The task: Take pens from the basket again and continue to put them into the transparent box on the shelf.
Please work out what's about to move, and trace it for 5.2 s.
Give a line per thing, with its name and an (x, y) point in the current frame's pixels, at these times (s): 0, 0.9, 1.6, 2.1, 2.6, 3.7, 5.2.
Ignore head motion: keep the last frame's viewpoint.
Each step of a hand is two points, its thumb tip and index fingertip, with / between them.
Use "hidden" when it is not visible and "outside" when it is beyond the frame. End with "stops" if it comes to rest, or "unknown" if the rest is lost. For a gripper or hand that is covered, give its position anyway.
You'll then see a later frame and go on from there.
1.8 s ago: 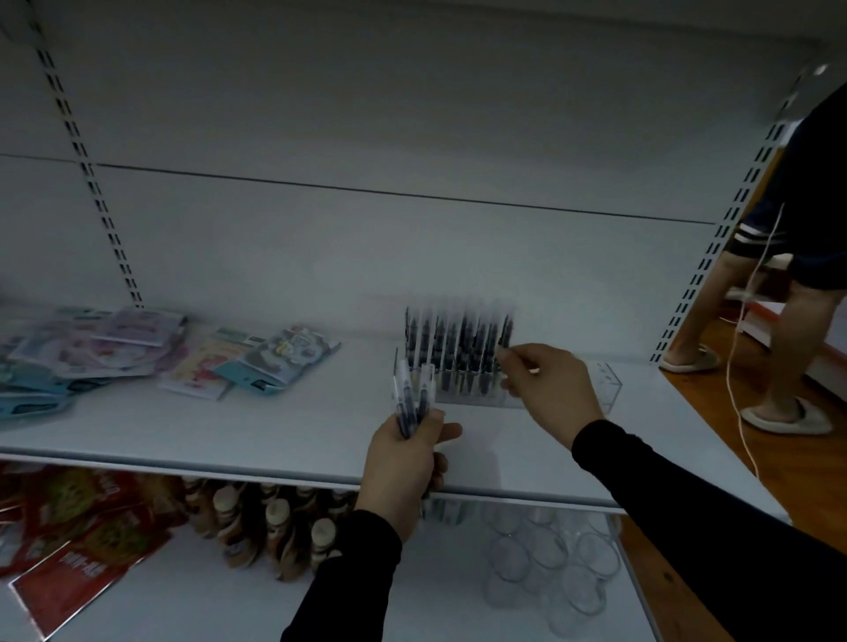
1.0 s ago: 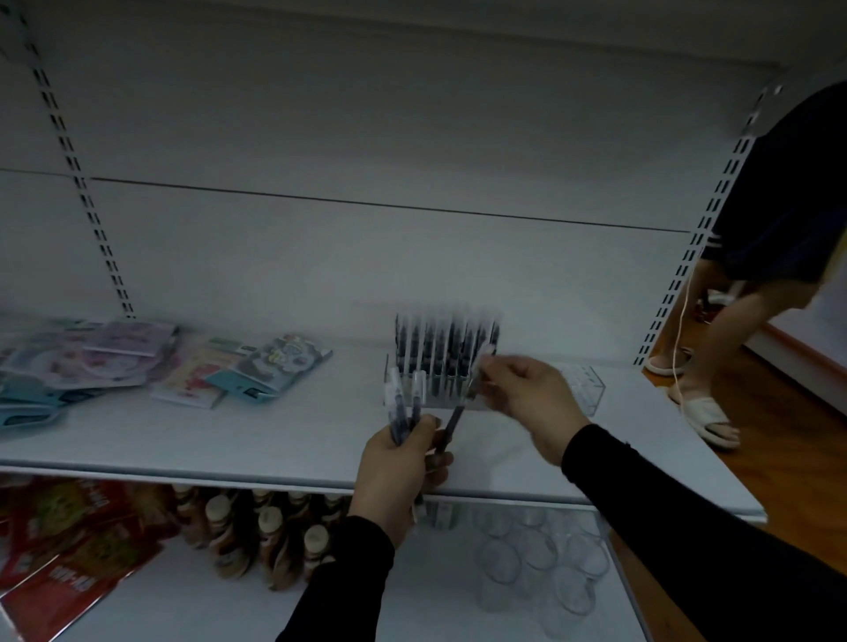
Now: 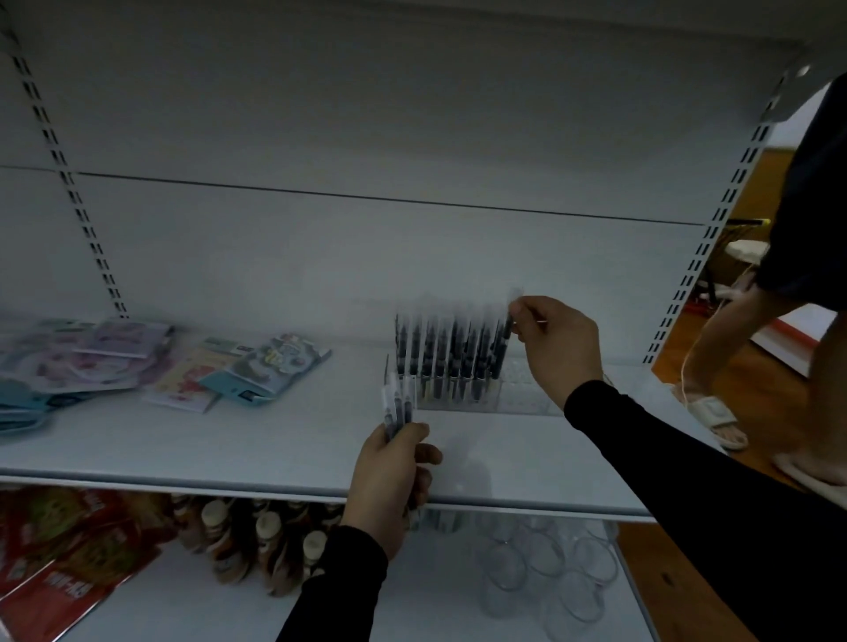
small bunch of black pens: (398, 416) (462, 418) (428, 404) (421, 401) (432, 404) hidden hidden
black pen with clear cap: hidden (478, 414) (535, 318) (509, 341) (505, 352) hidden hidden
black pen with clear cap: hidden hidden hidden hidden hidden (539, 337) (517, 345)
black pen with clear cap: hidden hidden hidden hidden hidden (432, 443) (496, 452)
left hand: (421, 426)/(423, 428) (481, 420)/(500, 427) (453, 412)/(460, 417) (442, 413)/(455, 415) (450, 413)/(467, 418) (451, 431)/(455, 428) (522, 460)/(520, 452)
right hand: (518, 303)/(511, 310) (483, 382)/(480, 398) (559, 284)/(545, 298) (522, 304)/(519, 326) (526, 325)/(524, 338) (558, 296)/(546, 310) (516, 391)/(515, 421)

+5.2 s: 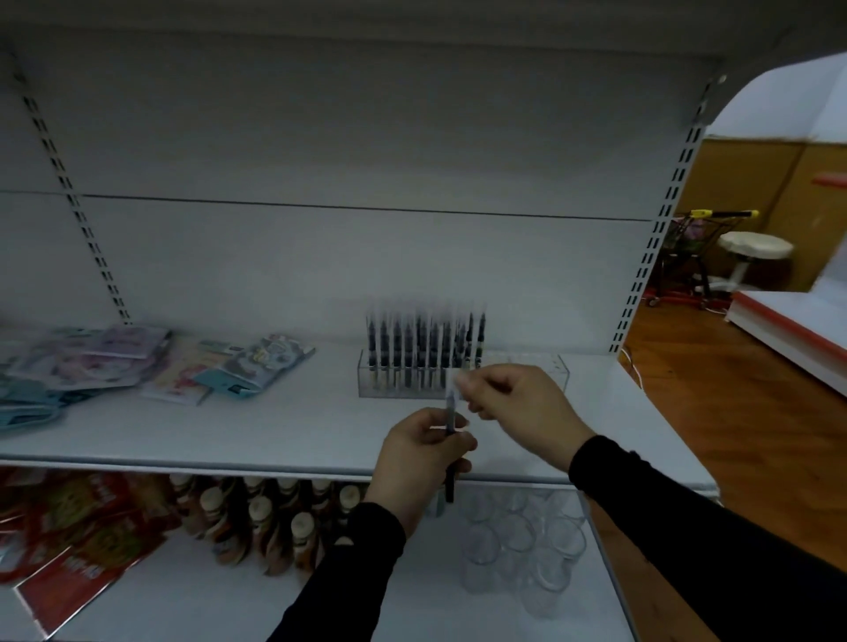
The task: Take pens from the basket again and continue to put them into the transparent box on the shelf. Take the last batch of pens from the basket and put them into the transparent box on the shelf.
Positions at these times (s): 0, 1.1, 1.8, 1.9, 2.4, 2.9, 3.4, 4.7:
black pen with clear cap: (450, 430) (504, 318) (493, 338) stops
left hand: (467, 434)/(466, 428) (438, 441)/(409, 424) (438, 437)/(414, 402) (440, 435)/(413, 404) (457, 493)/(431, 452) outside outside outside
right hand: (456, 372)/(459, 400) (516, 285)/(510, 304) (509, 317)/(508, 331) (515, 323)/(514, 334) (520, 462)/(518, 433) outside outside outside

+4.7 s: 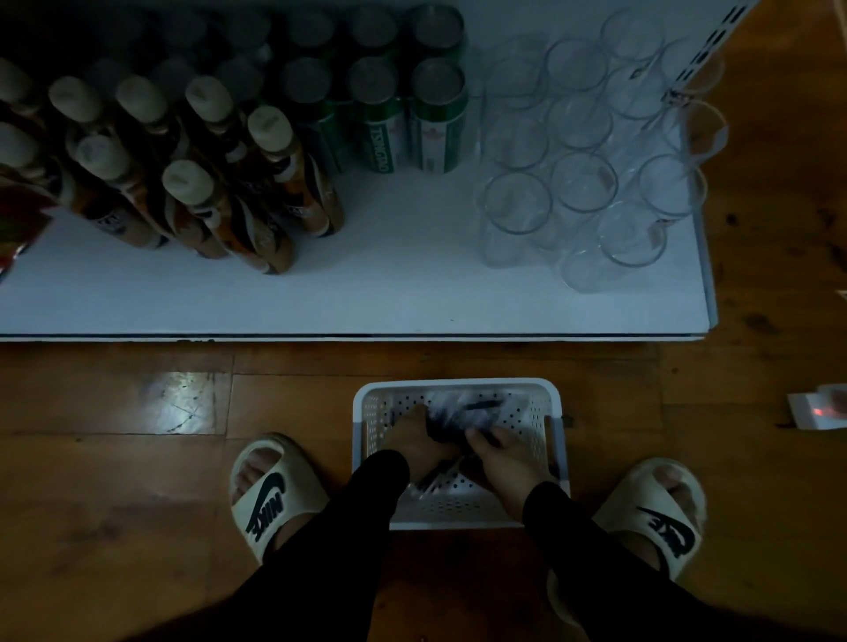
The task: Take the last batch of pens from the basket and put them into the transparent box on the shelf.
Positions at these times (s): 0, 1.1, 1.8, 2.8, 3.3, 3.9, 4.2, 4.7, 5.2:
large bunch of black pens: (447, 424) (417, 419) hidden hidden hidden hidden hidden hidden hidden
left hand: (462, 446)/(447, 435) (438, 454)/(432, 438) unknown

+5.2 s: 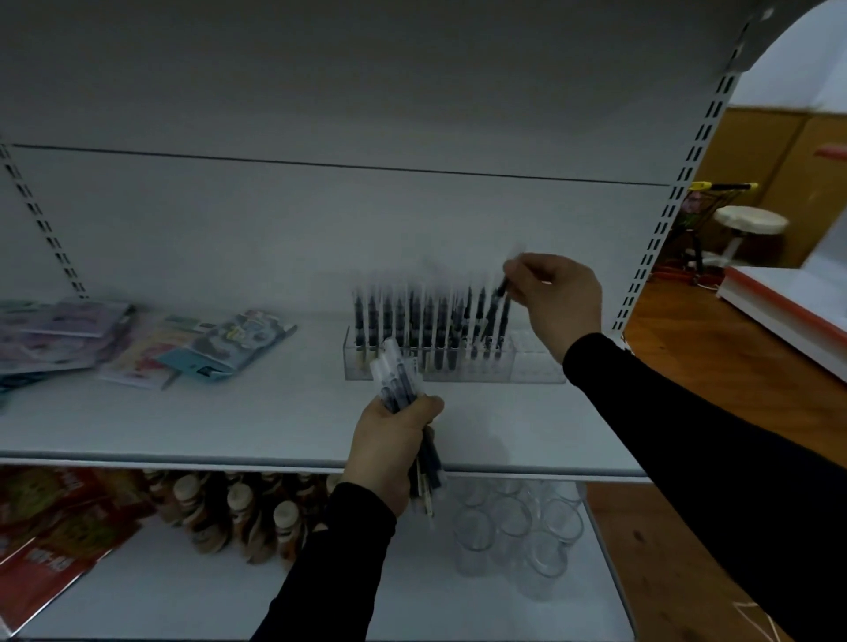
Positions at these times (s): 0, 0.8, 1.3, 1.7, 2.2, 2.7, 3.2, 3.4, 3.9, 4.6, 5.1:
large bunch of black pens: (408, 418) (406, 418) (421, 428) (436, 434) (416, 424) (410, 417) (408, 416) (411, 417) (430, 424) (427, 421) (419, 418)
black pen with clear cap: (496, 299) (467, 325) hidden hidden hidden hidden hidden hidden hidden hidden hidden
black pen with clear cap: hidden hidden hidden (455, 426) (486, 356) (492, 292) (483, 309) (481, 320) hidden hidden hidden
black pen with clear cap: hidden hidden hidden hidden hidden hidden hidden hidden hidden (511, 327) (504, 300)
left hand: (438, 395)/(427, 399) (435, 398)/(426, 399) (449, 413)/(441, 408) (470, 417)/(466, 409) (441, 402)/(434, 404) (435, 398)/(425, 402) (434, 399)/(425, 402) (437, 400)/(429, 401) (463, 408)/(453, 406) (447, 398)/(445, 405) (439, 399)/(438, 403)
right hand: (512, 261)/(510, 264) (478, 294)/(473, 305) (469, 337)/(469, 361) (457, 386)/(454, 406) (515, 309)/(508, 320) (519, 247)/(509, 254) (500, 271)/(495, 286) (497, 284)/(493, 300) (466, 358)/(465, 388) (525, 280)/(525, 300) (520, 261)/(511, 278)

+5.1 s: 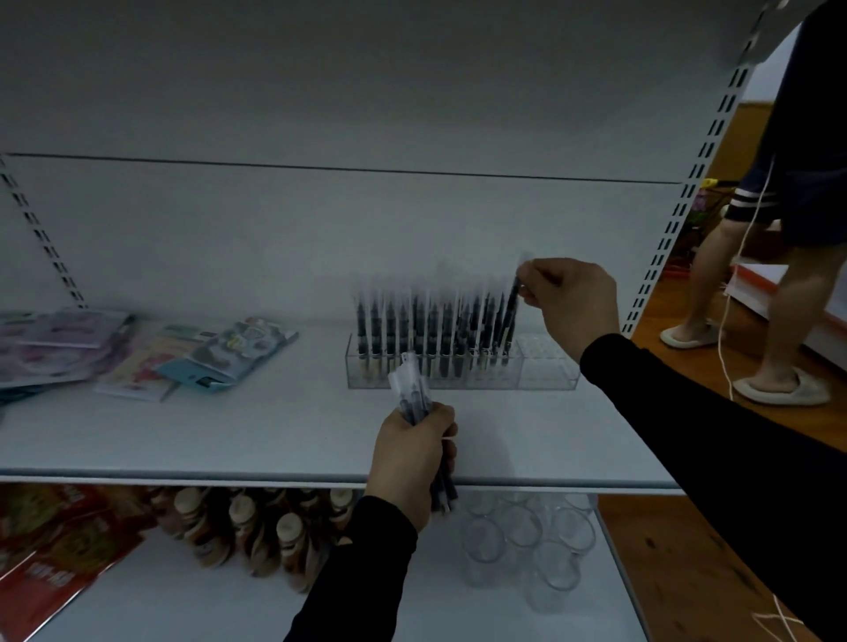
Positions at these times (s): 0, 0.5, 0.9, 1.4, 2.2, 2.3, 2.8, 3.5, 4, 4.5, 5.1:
large bunch of black pens: (425, 429) (428, 427) (438, 432) (443, 435) (423, 424) (422, 423) (422, 422) (438, 435) (417, 424) stops
black pen with clear cap: (511, 304) (501, 330) hidden hidden hidden hidden hidden hidden hidden hidden hidden
black pen with clear cap: hidden hidden hidden (466, 422) (531, 299) (526, 307) (515, 329) hidden hidden hidden hidden
black pen with clear cap: hidden hidden hidden hidden hidden hidden hidden (454, 423) (486, 353) (495, 301) (476, 330)
left hand: (445, 409)/(444, 413) (444, 408)/(447, 411) (463, 409)/(464, 411) (471, 415)/(479, 407) (443, 403)/(439, 411) (442, 402)/(439, 409) (441, 403)/(448, 401) (473, 425)/(479, 414) (449, 399)/(452, 395) (432, 406)/(441, 405) (433, 403)/(442, 405)
right hand: (528, 264)/(519, 282) (513, 300)/(514, 322) (486, 359)/(484, 374) (473, 386)/(470, 397) (546, 267)/(539, 275) (540, 275)/(533, 283) (529, 305)/(525, 312) (452, 382)/(449, 405) (504, 296)/(500, 318) (514, 261)/(506, 273) (482, 300)/(480, 314)

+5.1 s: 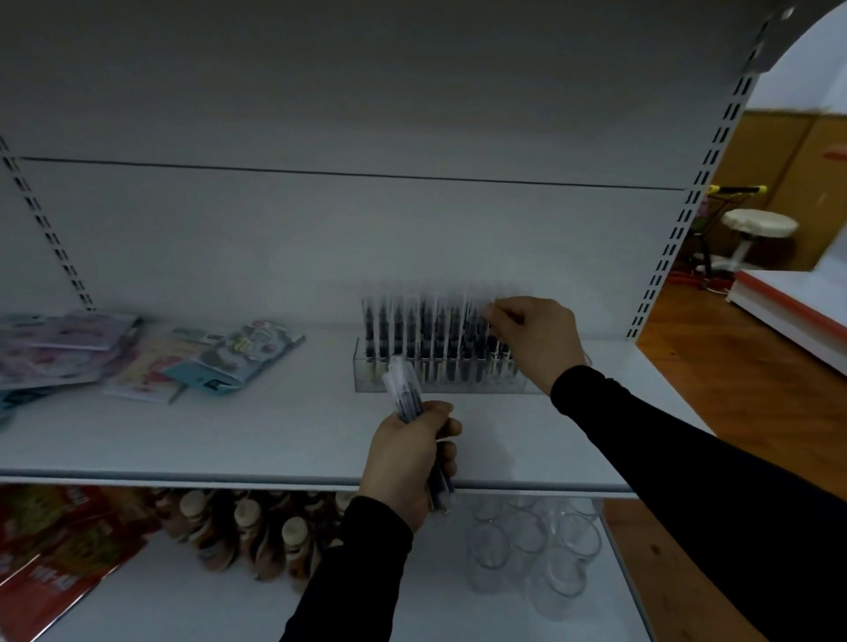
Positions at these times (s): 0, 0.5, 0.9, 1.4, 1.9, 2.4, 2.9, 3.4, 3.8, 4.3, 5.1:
large bunch of black pens: (420, 430) (428, 435) (444, 440) (422, 432) (420, 433) (423, 431) (437, 438) (438, 437) (422, 434) (423, 433) (446, 432)
black pen with clear cap: hidden hidden (456, 422) (521, 319) (505, 312) (497, 335) hidden hidden hidden hidden hidden
black pen with clear cap: hidden hidden hidden hidden hidden hidden hidden (474, 409) (537, 317) (518, 331) hidden
left hand: (441, 406)/(450, 408) (447, 417)/(458, 410) (479, 429)/(489, 420) (443, 411)/(461, 412) (444, 412)/(455, 414) (447, 411)/(455, 411) (465, 424)/(475, 420) (469, 422)/(486, 423) (443, 415)/(459, 417) (457, 420)/(446, 426) (471, 412)/(477, 421)
right hand: (490, 304)/(487, 318) (492, 329)/(488, 345) (460, 382)/(457, 401) (542, 285)/(535, 295) (521, 286)/(514, 296) (508, 313)/(502, 321) (485, 364)/(486, 390) (479, 366)/(477, 381) (563, 280)/(554, 287) (533, 294)/(526, 298) (472, 376)/(474, 405)

